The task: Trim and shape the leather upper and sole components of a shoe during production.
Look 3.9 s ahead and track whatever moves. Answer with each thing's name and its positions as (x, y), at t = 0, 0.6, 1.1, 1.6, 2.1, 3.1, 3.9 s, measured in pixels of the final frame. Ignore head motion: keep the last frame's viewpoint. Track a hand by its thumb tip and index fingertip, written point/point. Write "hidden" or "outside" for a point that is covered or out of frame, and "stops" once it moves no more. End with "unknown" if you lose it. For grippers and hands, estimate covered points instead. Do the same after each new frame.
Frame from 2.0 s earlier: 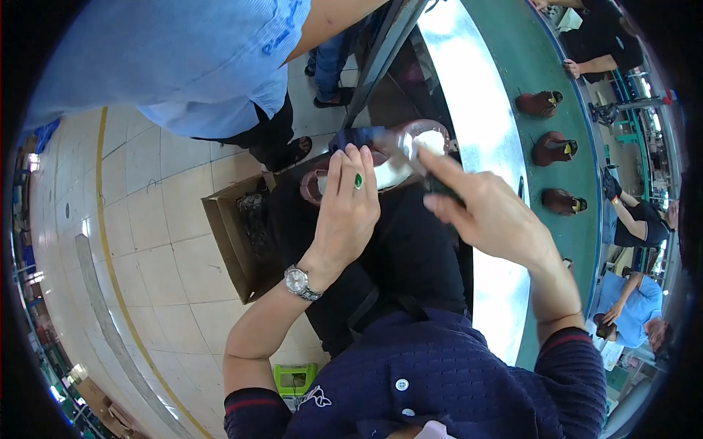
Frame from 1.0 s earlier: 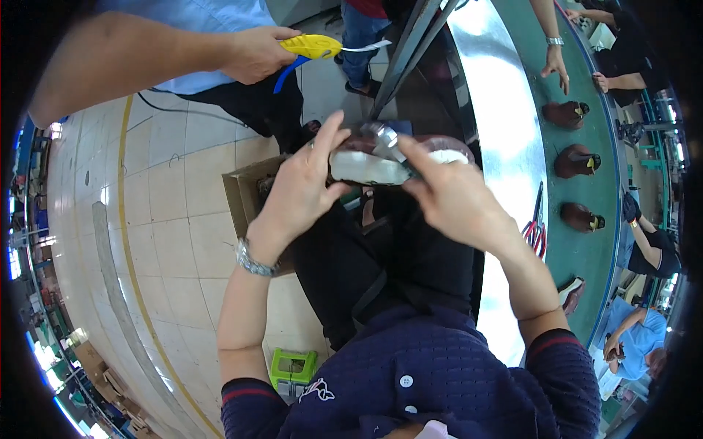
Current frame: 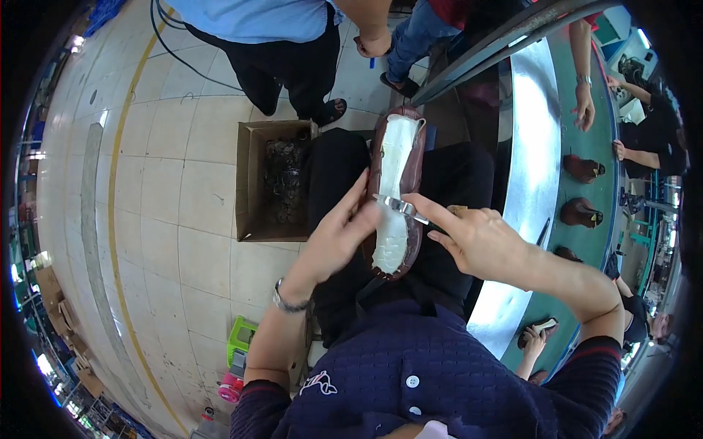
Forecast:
brown leather boot on a last: (395, 192) (398, 189) (391, 184) (389, 183) (388, 174) (365, 182) (374, 232)
green-handled lasting pliers: (415, 214) (410, 141) (393, 170) (388, 186) (381, 245) (503, 223) (483, 286)
left hand: (377, 202)/(369, 174) (394, 170)/(390, 148) (398, 194)/(389, 156) (384, 208)/(370, 172) (395, 252)/(375, 194) (402, 217)/(380, 152) (412, 296)/(381, 207)
right hand: (437, 239)/(412, 194) (436, 158)/(389, 123) (425, 190)/(389, 143) (423, 211)/(379, 164) (435, 247)/(376, 224) (497, 235)/(508, 205) (477, 295)/(469, 283)

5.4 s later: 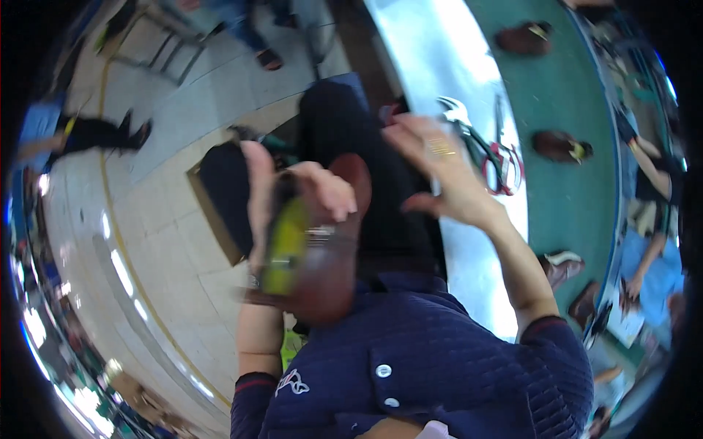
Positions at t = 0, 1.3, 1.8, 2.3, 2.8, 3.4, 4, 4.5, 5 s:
brown leather boot on a last: (313, 241) (566, 224) stops
brown leather boot on a last: (560, 146) (563, 153) (557, 149) (312, 218) (317, 194) (331, 197) (332, 221) (319, 229) (311, 229)
black tie string: hidden hidden (504, 189) (324, 298) (326, 230) (316, 170) (324, 197) (310, 211) (299, 210)
left hand: (255, 147)/(326, 207) (314, 127)/(341, 125) (378, 197)/(366, 112) (341, 263)/(290, 188) (347, 234)/(299, 166) (329, 182)/(319, 153) (328, 212)/(313, 167) (277, 201)/(270, 177) (261, 186)/(259, 179)
right hand: (418, 199)/(401, 135) (557, 155)/(568, 159) (638, 157)/(625, 174) (286, 156)/(318, 173) (330, 152)/(316, 131) (339, 132)/(315, 111) (327, 165)/(320, 150) (295, 173)/(293, 163) (284, 170)/(282, 162)

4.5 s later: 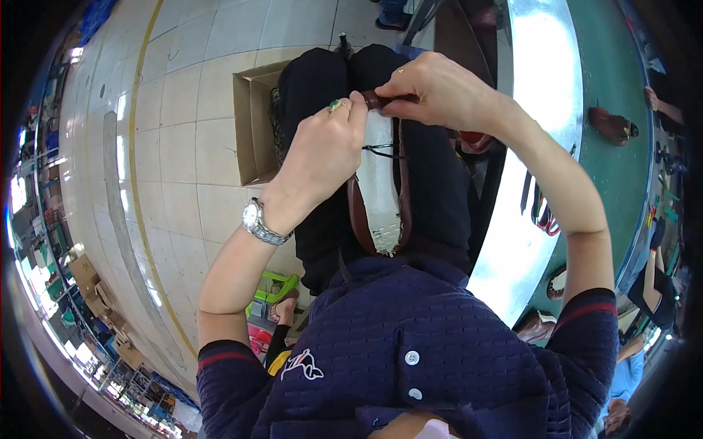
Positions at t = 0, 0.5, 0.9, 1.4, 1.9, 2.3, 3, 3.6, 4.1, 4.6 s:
brown leather boot on a last: (380, 173) (373, 169) (375, 171) (371, 165) (367, 125) (387, 143) (358, 150) (363, 135) (347, 101) (335, 89)
black tie string: (381, 150) (374, 144) (374, 142) hidden hidden hidden hidden hidden (324, 70) (317, 56)
left hand: (351, 125)/(356, 98) (347, 101)/(347, 93) (352, 109)/(362, 62) (345, 102)/(339, 64) (323, 90)/(336, 58) (405, 113)/(391, 94) (332, 121)/(361, 90) (340, 132)/(345, 79) (315, 57)/(350, 62) (276, 32)/(305, 39)
right hand: (386, 106)/(384, 97) (376, 98)/(379, 89) (375, 101)/(371, 88) (362, 133)/(382, 87) (386, 182)/(399, 124) (407, 196)/(409, 131) (365, 217)/(388, 142) (376, 190)/(392, 124) (341, 53)/(362, 16) (488, 113)/(504, 96)

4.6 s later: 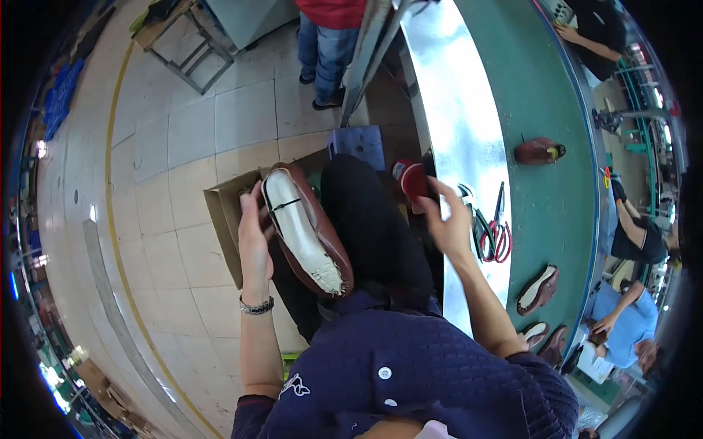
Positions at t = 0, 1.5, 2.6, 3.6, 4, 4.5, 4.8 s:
green-handled lasting pliers: (477, 219) (337, 197) (301, 187) (454, 154) (466, 177) stops
red-handled scissors: (497, 228) (497, 228) (497, 228) (497, 228) (504, 238) (381, 268) (345, 260)
black tie string: (285, 205) (305, 211) (308, 208) (288, 196) (297, 196) stops
left hand: (249, 196)/(270, 186) (284, 198)/(277, 182) (286, 205)/(286, 185) (286, 156)/(296, 152) (286, 165)/(290, 158) (298, 229)/(279, 211) (304, 231)/(285, 213)
right hand: (423, 206)/(434, 185) (342, 216)/(325, 175) (326, 203)/(288, 157) (444, 170)/(460, 146) (500, 243)/(512, 240) (411, 294)/(386, 284) (352, 258)/(361, 292)

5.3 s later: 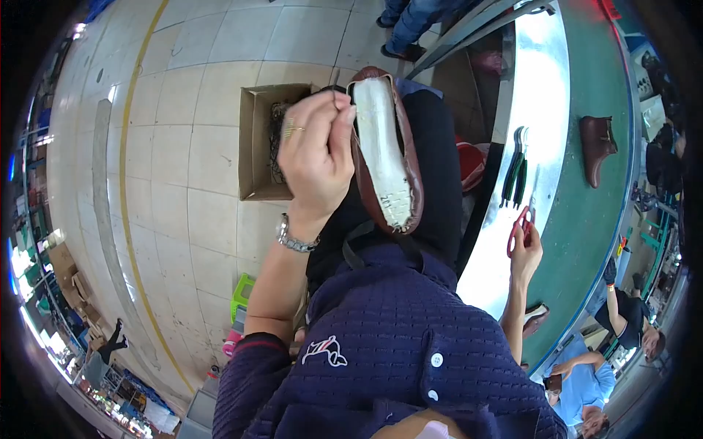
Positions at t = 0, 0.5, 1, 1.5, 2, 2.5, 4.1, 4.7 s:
brown leather boot on a last: (386, 151) (386, 151) (359, 150) (386, 155) (431, 97) (440, 100) (422, 101) (422, 102)
green-handled lasting pliers: (515, 168) (515, 168) (516, 153) (513, 155) (514, 189) (492, 149) (495, 87) (497, 95)
red-handled scissors: (524, 223) (522, 246) stops
left hand: (346, 109)/(341, 107) (305, 137)/(252, 121) (344, 139)/(334, 156) (374, 161)/(363, 175) (448, 101)/(448, 71) (457, 66)/(437, 66) (437, 125)/(447, 84) (436, 124)/(442, 88)
right hand: (515, 227)/(524, 224) (531, 220)/(545, 213) (504, 153)/(521, 140) (509, 148)/(525, 141) (519, 184)/(522, 170) (494, 168)/(493, 129) (493, 111)/(495, 65) (491, 117)/(493, 72)

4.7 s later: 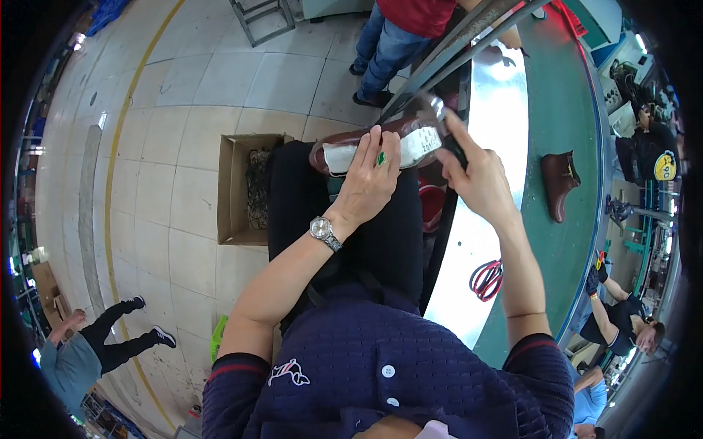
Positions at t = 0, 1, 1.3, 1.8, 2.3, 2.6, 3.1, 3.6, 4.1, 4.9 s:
brown leather boot on a last: (377, 150) (384, 147) (385, 144) (382, 143) (374, 156) (349, 195) (338, 201) (342, 197) (343, 204) (347, 194)
green-handled lasting pliers: (448, 137) (419, 142) (401, 140) (406, 120) (395, 144) (413, 208) (341, 219) (361, 235) (342, 155) (353, 152)
left hand: (392, 170)/(395, 137) (367, 167)/(372, 125) (368, 165)/(374, 129) (345, 167)/(348, 131) (346, 179)/(347, 121) (354, 229)/(312, 178) (322, 222)/(311, 198) (315, 179)/(327, 159) (333, 180)/(330, 155) (347, 181)/(338, 142)
right hand: (441, 159)/(443, 116) (430, 162)/(424, 114) (414, 166)/(407, 116) (399, 163)/(405, 111) (402, 163)/(400, 118) (412, 219)/(412, 181) (369, 244)/(334, 201) (379, 252)/(348, 217) (363, 180)/(311, 143) (362, 167)/(336, 135)

